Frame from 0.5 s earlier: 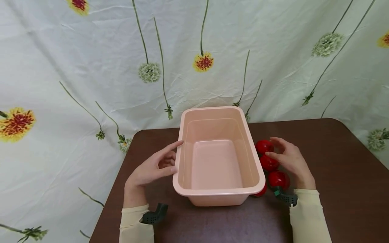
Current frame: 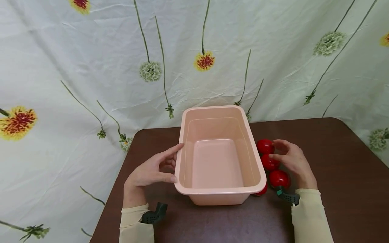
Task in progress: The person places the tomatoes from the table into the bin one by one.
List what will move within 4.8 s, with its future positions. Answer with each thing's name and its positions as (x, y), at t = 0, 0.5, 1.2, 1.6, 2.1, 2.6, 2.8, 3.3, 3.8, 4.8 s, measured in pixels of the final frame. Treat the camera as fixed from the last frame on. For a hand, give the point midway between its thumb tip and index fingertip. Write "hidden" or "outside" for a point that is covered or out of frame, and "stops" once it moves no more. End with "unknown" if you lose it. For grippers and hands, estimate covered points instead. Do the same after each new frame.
red tomato: (270, 162) (270, 162) (270, 161) (270, 161) (271, 161) (272, 160) (271, 157) (274, 139) (274, 134) (252, 139)
right hand: (263, 149) (265, 154) (264, 157) (264, 156) (264, 158) (264, 157) (265, 153) (271, 136) (270, 131) (249, 134)

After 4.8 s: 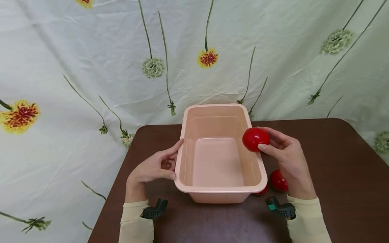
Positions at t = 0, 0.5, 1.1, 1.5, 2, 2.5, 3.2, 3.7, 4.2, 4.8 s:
red tomato: (255, 139) (252, 141) (223, 148) (207, 152) stops

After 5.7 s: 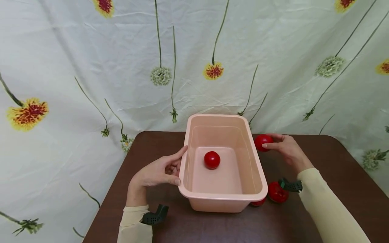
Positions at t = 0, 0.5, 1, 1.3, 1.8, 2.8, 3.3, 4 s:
red tomato: (264, 142) (264, 136) (253, 136) (246, 141) (238, 145) (236, 192) stops
right hand: (255, 139) (257, 132) (245, 131) (237, 136) (231, 140) (240, 143) (267, 156) (274, 171)

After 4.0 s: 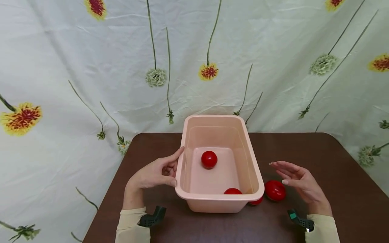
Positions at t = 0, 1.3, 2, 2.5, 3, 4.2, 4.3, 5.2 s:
red tomato: (275, 190) (275, 190) (275, 190) (274, 190) (275, 189) (274, 158) (273, 158) (256, 159)
right hand: (270, 170) (267, 182) (267, 183) (266, 184) (265, 183) (270, 153) (269, 152) (252, 154)

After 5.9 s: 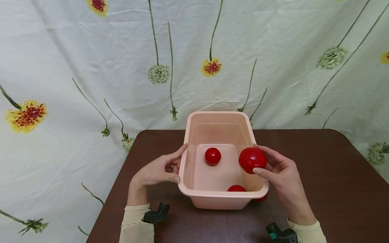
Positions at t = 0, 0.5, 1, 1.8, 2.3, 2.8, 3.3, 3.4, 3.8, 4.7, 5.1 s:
red tomato: (252, 161) (249, 166) (235, 155) stops
right hand: (247, 155) (241, 161) (243, 160) (266, 162) (259, 173) (257, 179) (256, 183) (256, 183) unknown

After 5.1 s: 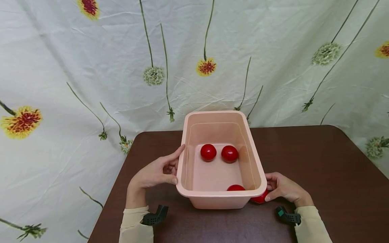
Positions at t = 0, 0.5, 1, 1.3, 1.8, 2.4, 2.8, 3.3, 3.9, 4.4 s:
red tomato: (261, 198) (269, 183) (269, 172) (271, 165) (276, 155) (265, 156) (259, 159) (252, 161) (239, 179) (239, 179)
right hand: (251, 189) (257, 178) (259, 168) (262, 161) (271, 152) (259, 153) (253, 155) (247, 157) stops

